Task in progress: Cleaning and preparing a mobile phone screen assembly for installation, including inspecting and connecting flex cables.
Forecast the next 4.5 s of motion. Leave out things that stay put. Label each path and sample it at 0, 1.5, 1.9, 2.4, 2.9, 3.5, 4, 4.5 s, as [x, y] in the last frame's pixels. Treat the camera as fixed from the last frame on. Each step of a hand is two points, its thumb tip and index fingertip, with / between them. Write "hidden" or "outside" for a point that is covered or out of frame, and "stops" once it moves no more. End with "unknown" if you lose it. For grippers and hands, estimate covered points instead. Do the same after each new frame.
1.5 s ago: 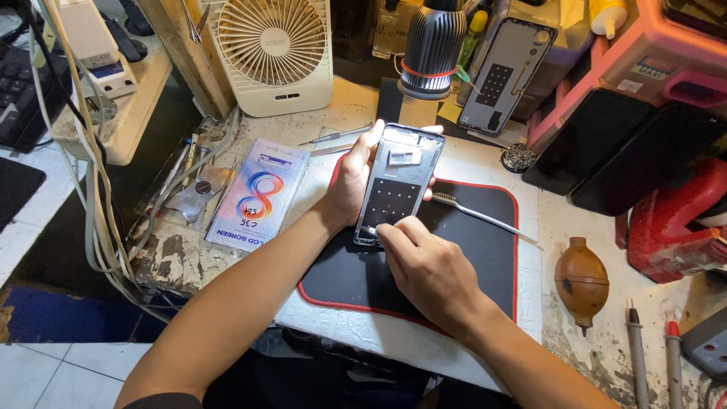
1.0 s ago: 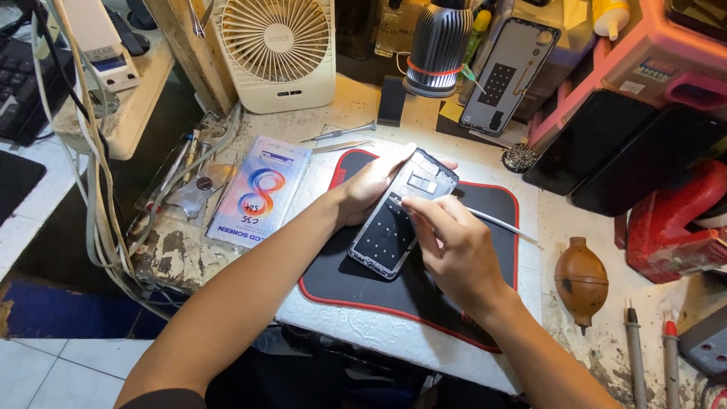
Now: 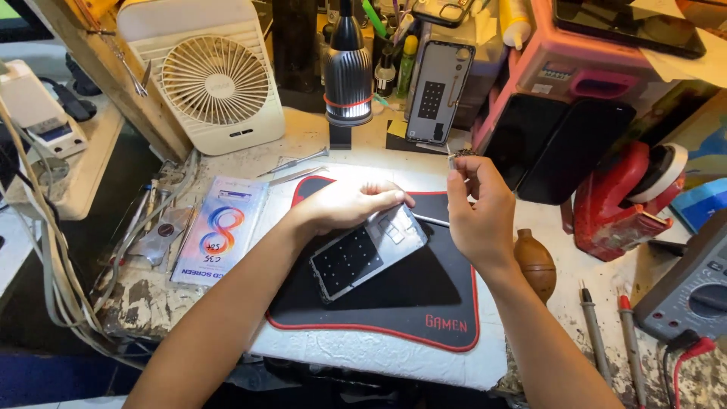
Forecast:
phone frame with black dotted panel: [368, 251] [393, 267] [387, 269] stops
left hand: [399, 195]/[405, 211] [328, 285]/[351, 261] [340, 291]/[353, 264] [340, 278]/[354, 260] [331, 281]/[351, 262] [330, 282]/[350, 260] [331, 287]/[346, 263] [337, 281]/[351, 254]
right hand: [455, 172]/[453, 166] [409, 220]/[414, 226] [408, 211]/[413, 219] [409, 212]/[414, 220] [408, 212]/[414, 219] [410, 213]/[413, 220] [410, 216]/[414, 223] [405, 219]/[416, 223]

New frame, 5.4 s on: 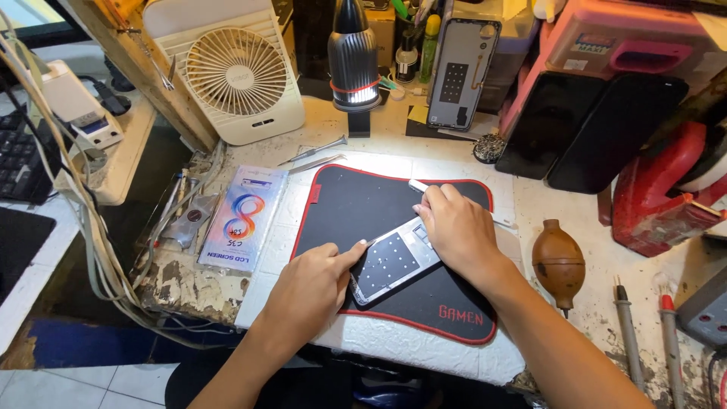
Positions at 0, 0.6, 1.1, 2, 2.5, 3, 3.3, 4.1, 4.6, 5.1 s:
black craft knife: [368, 242] [370, 241] [377, 237] [366, 240] [378, 234] [367, 239] [371, 237] [375, 235] [374, 235] [382, 231]
left hand: [346, 266]/[364, 241] [347, 264]/[366, 241] [353, 255]/[373, 237] [345, 263]/[363, 239] [356, 254]/[369, 239] [349, 264]/[361, 242] [352, 260]/[363, 240] [355, 255]/[368, 239] [354, 256]/[367, 241] [361, 251]/[375, 238]
right hand: [419, 208]/[431, 211] [419, 209]/[431, 212] [418, 208]/[430, 211] [418, 206]/[431, 207] [423, 204]/[429, 208] [391, 240]/[416, 214] [391, 247]/[416, 213] stops

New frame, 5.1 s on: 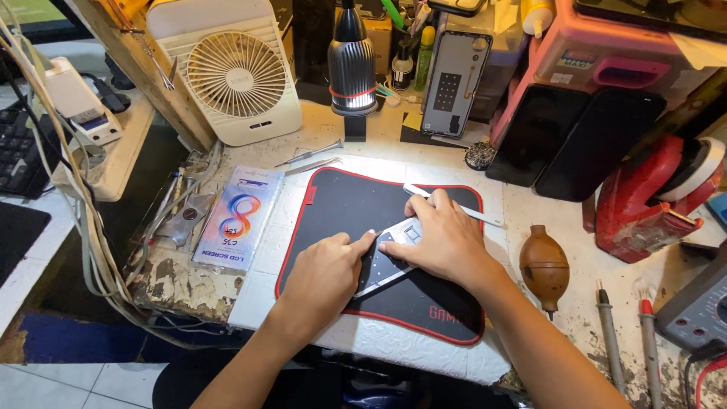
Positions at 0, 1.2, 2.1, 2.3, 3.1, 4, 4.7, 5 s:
black craft knife: [376, 233] [366, 234] [362, 241] [360, 241] [360, 240] [368, 239] [362, 240] [370, 239]
left hand: [355, 252]/[369, 240] [347, 259]/[362, 234] [342, 261]/[356, 243] [339, 262]/[355, 241] [339, 263]/[354, 243] [349, 259]/[364, 240] [343, 258]/[358, 238] [351, 256]/[366, 237]

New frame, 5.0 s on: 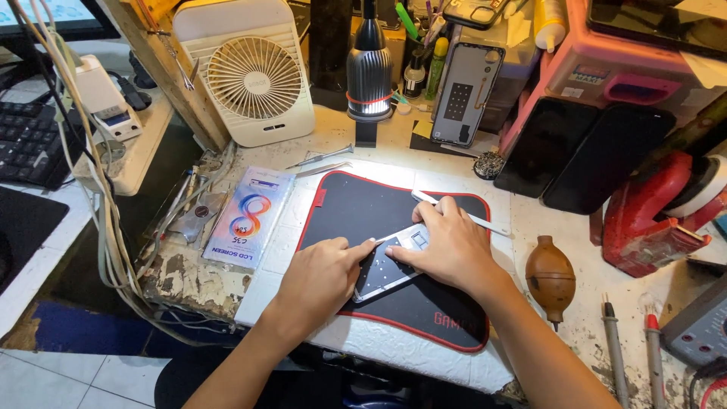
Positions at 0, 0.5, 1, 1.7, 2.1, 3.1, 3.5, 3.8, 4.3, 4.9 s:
black craft knife: [377, 242] [367, 243] [367, 244] [378, 241] [381, 238] [315, 216] [308, 232] stops
white toothbrush: [462, 214] [462, 214] [462, 214] [462, 214] [462, 214] [457, 212] [425, 227] [416, 239] [436, 208] [410, 236]
left hand: [357, 258]/[372, 240] [346, 262]/[362, 244] [345, 264]/[361, 245] [357, 256]/[373, 240] [360, 253]/[376, 238] [308, 224]/[313, 213] [370, 288]/[376, 270] stops
right hand: [391, 252]/[418, 223] [390, 251]/[417, 223] [390, 251]/[417, 223] [391, 251]/[416, 223] [392, 251]/[418, 223] [468, 218]/[465, 208] [430, 222]/[431, 238] [416, 241]/[421, 254] [431, 206]/[447, 212] [405, 241]/[419, 243]

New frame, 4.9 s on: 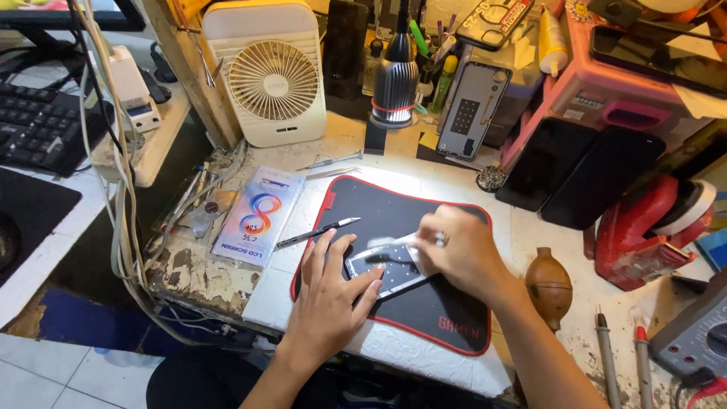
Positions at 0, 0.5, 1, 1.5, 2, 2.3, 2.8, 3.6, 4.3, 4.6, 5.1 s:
phone frame with black dotted panel: [396, 266] [396, 266] [396, 266] [396, 266] [396, 266] [396, 266] [396, 266] [396, 266] [397, 270] [400, 242] [416, 208]
white toothbrush: [417, 240] [424, 223] [425, 233] [494, 218] [492, 215] [486, 223] [481, 224] [490, 227] [526, 240] stops
left hand: [376, 285]/[384, 276] [375, 285]/[383, 276] [375, 285]/[382, 273] [375, 283]/[383, 273] [377, 284]/[383, 270] [375, 284]/[382, 272] [374, 285]/[383, 270] [385, 297]/[373, 241] [389, 301]/[388, 263] [393, 305]/[386, 277] [381, 291]/[387, 261]
right hand: [411, 244]/[425, 246] [419, 222]/[434, 229] [421, 230]/[432, 238] [479, 216]/[491, 225] [474, 214]/[486, 223] [462, 221]/[475, 232] [474, 225]/[475, 225] [462, 217]/[453, 210] [406, 277]/[400, 240] [414, 239]/[419, 233] [431, 207]/[427, 207]

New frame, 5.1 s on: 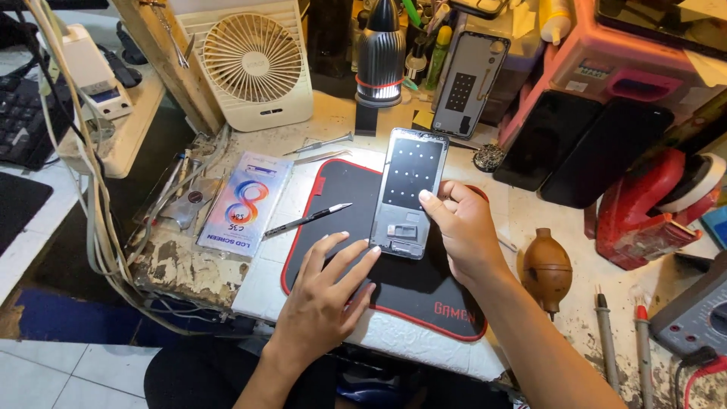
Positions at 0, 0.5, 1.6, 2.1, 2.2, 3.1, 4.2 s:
phone frame with black dotted panel: [409, 193] [412, 195] [439, 195] [506, 169] [493, 174] [419, 229] [407, 228]
black craft knife: [307, 219] [307, 219] [307, 219] [307, 219] [307, 219] [348, 254] [366, 266]
left hand: [371, 284]/[377, 252] [367, 289]/[371, 249] [361, 269]/[367, 242] [418, 196]/[422, 188] [392, 195]/[390, 186] [363, 269]/[366, 249] [391, 264]/[392, 266]
right hand: [422, 193]/[418, 193] [426, 192]/[424, 195] [455, 186]/[465, 204] [524, 168]/[527, 172] [510, 171]/[512, 176] [427, 219]/[431, 225] [415, 225]/[414, 215]

